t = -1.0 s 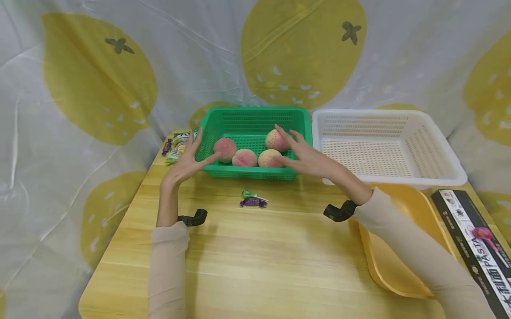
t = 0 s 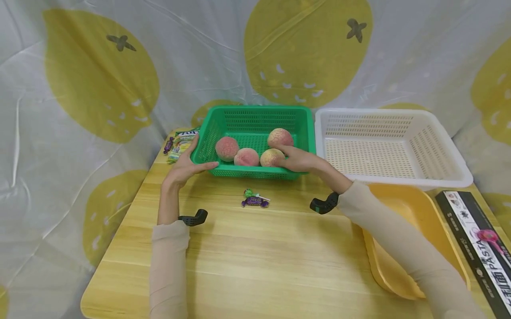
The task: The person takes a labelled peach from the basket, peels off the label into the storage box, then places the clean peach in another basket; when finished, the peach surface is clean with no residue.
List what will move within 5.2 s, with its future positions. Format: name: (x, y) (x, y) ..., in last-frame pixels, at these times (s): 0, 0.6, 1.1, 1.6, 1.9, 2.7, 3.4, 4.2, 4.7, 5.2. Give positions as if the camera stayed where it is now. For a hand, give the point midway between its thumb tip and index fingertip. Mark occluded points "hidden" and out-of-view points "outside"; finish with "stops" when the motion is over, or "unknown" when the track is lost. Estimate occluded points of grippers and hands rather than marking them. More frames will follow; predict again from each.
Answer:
yellow-pink peach: (272, 159) (271, 157) (272, 155) (285, 153) (295, 192) (303, 210) (307, 208) (308, 211) (308, 213) (306, 217)
black and gold sticker label: hidden hidden (261, 160) (274, 157) (285, 198) (291, 214) (296, 210) (300, 209) (303, 208) (307, 211)
left hand: (201, 148) (201, 147) (200, 147) (201, 146) (200, 146) (201, 145) (237, 167) (301, 206) (303, 208) (305, 210)
right hand: (265, 151) (264, 154) (264, 147) (281, 144) (292, 182) (296, 200) (304, 198) (305, 201) (308, 204) (303, 206)

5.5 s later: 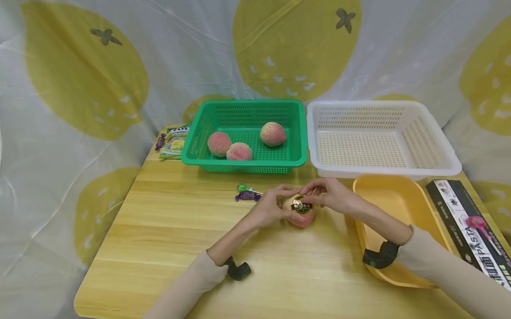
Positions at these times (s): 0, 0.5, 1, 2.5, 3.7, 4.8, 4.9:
black and gold sticker label: (301, 206) (302, 206) (302, 204) (374, 201) (370, 208) stops
right hand: (298, 200) (299, 198) (300, 199) (375, 193) (403, 177) (437, 125) unknown

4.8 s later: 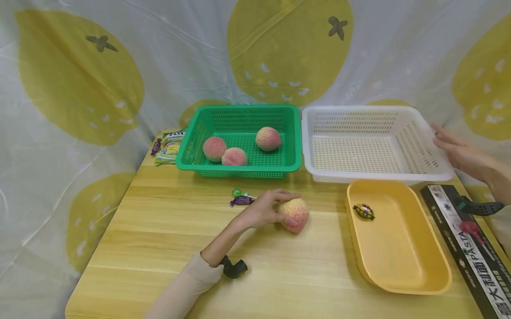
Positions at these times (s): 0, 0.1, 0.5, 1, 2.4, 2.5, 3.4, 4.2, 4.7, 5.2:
yellow-pink peach: (293, 214) (294, 215) (305, 208) (344, 147) (331, 162) stops
yellow-pink peach: (234, 158) (234, 158) (234, 158) (234, 158) (234, 158) (234, 158) (234, 158) (234, 158) (241, 157) (245, 158)
left hand: (290, 209) (290, 209) (302, 198) (340, 142) (335, 145) (311, 143) (187, 150) stops

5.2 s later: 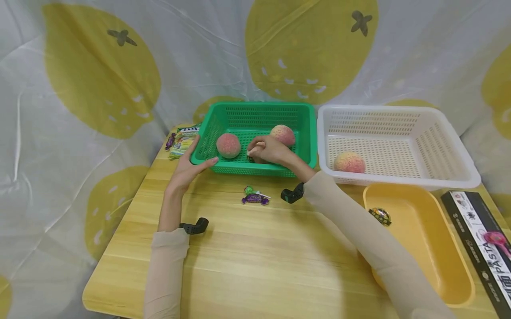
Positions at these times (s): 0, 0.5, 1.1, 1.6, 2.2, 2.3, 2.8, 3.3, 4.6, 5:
yellow-pink peach: (258, 155) (261, 155) (269, 150) (287, 169) (305, 210) (306, 209) (309, 209) (313, 209) (315, 213) (316, 213)
black and gold sticker label: hidden (256, 158) (259, 152) (283, 167) (297, 208) (298, 208) (302, 206) (309, 206) (318, 208) (320, 207)
right hand: (244, 151) (246, 149) (257, 144) (284, 158) (297, 200) (296, 201) (301, 200) (308, 200) (317, 202) (319, 201)

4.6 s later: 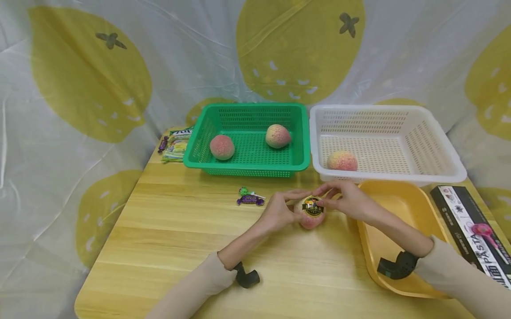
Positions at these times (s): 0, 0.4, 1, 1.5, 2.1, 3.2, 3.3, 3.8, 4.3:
yellow-pink peach: (310, 212) (310, 212) (310, 212) (312, 211) (311, 210) (311, 211) (315, 214) (366, 160) (385, 156)
black and gold sticker label: (312, 206) (315, 206) (328, 195) (384, 206) (386, 234) stops
left hand: (306, 206) (309, 206) (303, 206) (304, 205) (304, 204) (304, 205) (310, 207) (361, 157) (380, 150)
right hand: (312, 201) (313, 200) (326, 189) (381, 198) (382, 226) (438, 138) stops

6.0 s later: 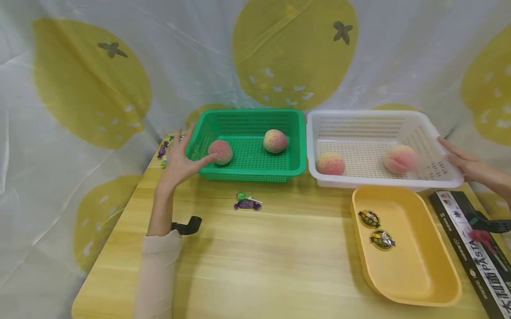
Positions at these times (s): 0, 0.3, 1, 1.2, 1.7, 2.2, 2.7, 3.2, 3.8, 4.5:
yellow-pink peach: (275, 141) (275, 141) (275, 141) (275, 141) (272, 146) (268, 149) (264, 153) (263, 150) (290, 206) (295, 216)
left hand: (202, 140) (191, 150) stops

